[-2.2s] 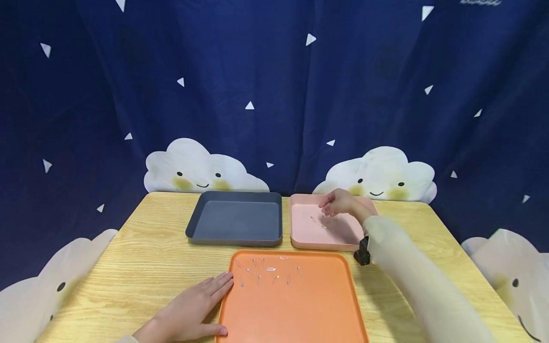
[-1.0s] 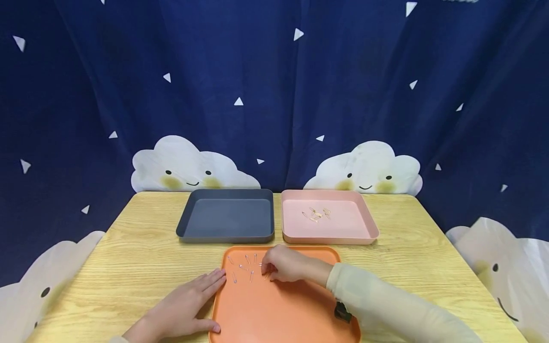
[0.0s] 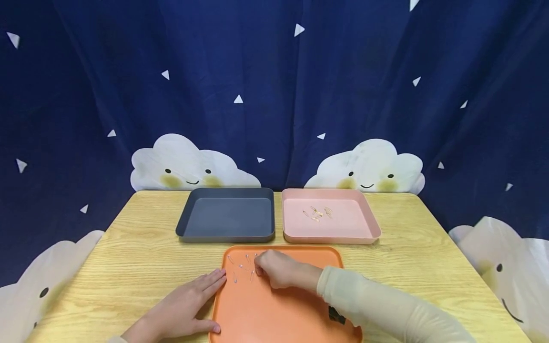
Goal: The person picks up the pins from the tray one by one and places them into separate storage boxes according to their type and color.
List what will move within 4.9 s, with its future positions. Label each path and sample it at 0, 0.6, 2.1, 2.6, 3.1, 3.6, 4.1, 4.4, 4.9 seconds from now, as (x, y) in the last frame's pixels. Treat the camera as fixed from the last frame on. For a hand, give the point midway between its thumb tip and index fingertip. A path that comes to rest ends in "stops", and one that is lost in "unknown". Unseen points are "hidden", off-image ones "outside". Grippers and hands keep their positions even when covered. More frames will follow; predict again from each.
small gold safety pin: hidden (263, 274) (283, 238) (297, 218) (313, 204) (316, 209) hidden hidden hidden
left hand: (228, 300) (228, 300) (228, 299) (228, 300) (228, 299) (227, 299) (229, 299) (234, 283) (241, 275)
right hand: (269, 273) (266, 272) (287, 234) (302, 215) (317, 201) (319, 208) (322, 205) (325, 237) (347, 293)

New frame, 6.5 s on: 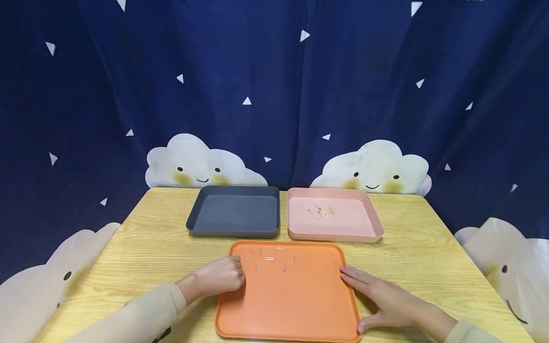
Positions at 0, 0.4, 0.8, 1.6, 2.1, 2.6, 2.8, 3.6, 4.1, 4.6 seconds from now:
silver safety pin: hidden hidden (250, 252) (243, 224) (239, 216) (238, 211) (237, 210) (242, 206) (237, 212) (238, 212)
left hand: (242, 275) (247, 272) (250, 254) (242, 222) (241, 211) (238, 208) (238, 207) (243, 204) (238, 208) (246, 216)

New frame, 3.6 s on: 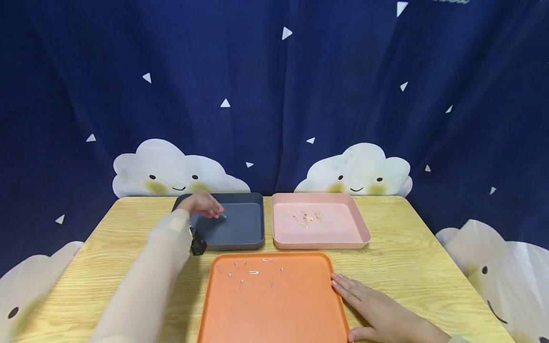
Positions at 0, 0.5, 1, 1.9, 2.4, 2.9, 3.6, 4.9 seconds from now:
silver safety pin: (230, 275) (230, 275) (230, 275) hidden hidden hidden (238, 277) (225, 224)
left hand: (225, 212) (219, 217) (227, 228) (232, 281) (232, 277) (234, 275) (238, 269) (227, 221)

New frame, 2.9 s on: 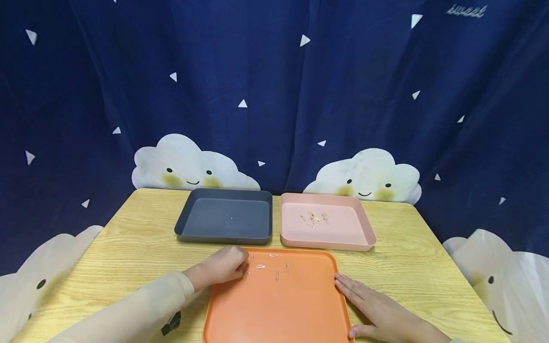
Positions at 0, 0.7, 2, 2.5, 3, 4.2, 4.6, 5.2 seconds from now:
silver safety pin: hidden (246, 269) (236, 219) (232, 215) (220, 224) (215, 224) stops
left hand: (243, 267) (247, 262) (238, 216) (235, 212) (226, 222) (233, 217) (251, 254) (250, 273)

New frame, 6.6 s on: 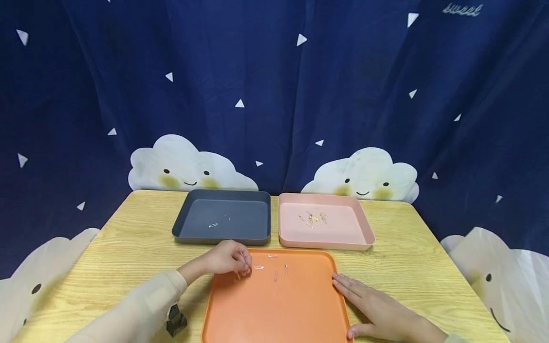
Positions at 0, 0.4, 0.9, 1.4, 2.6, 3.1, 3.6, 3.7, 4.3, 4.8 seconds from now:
silver safety pin: (247, 272) (244, 259) (238, 234) (233, 208) (217, 214) stops
silver safety pin: (227, 262) (227, 262) (227, 262) (227, 262) (227, 262) (227, 262) hidden hidden hidden (238, 260)
left hand: (249, 268) (245, 254) (240, 235) (236, 209) (211, 201) (228, 236) (225, 263) (225, 262) (237, 262) (242, 259)

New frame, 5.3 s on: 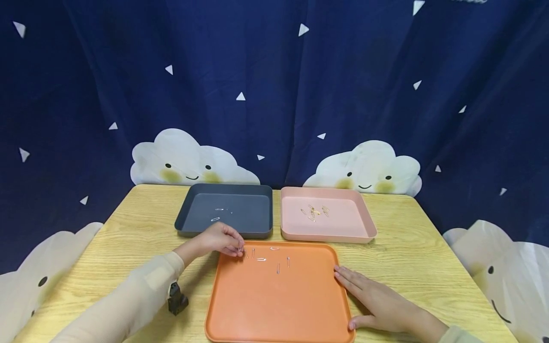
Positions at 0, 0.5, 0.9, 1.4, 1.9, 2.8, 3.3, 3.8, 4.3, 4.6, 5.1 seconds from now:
silver safety pin: (241, 252) (241, 229) (235, 211) stops
left hand: (245, 247) (244, 224) (240, 208) (241, 203) (241, 203) (253, 253) (246, 255) (243, 254) (247, 255) (250, 251) (249, 242)

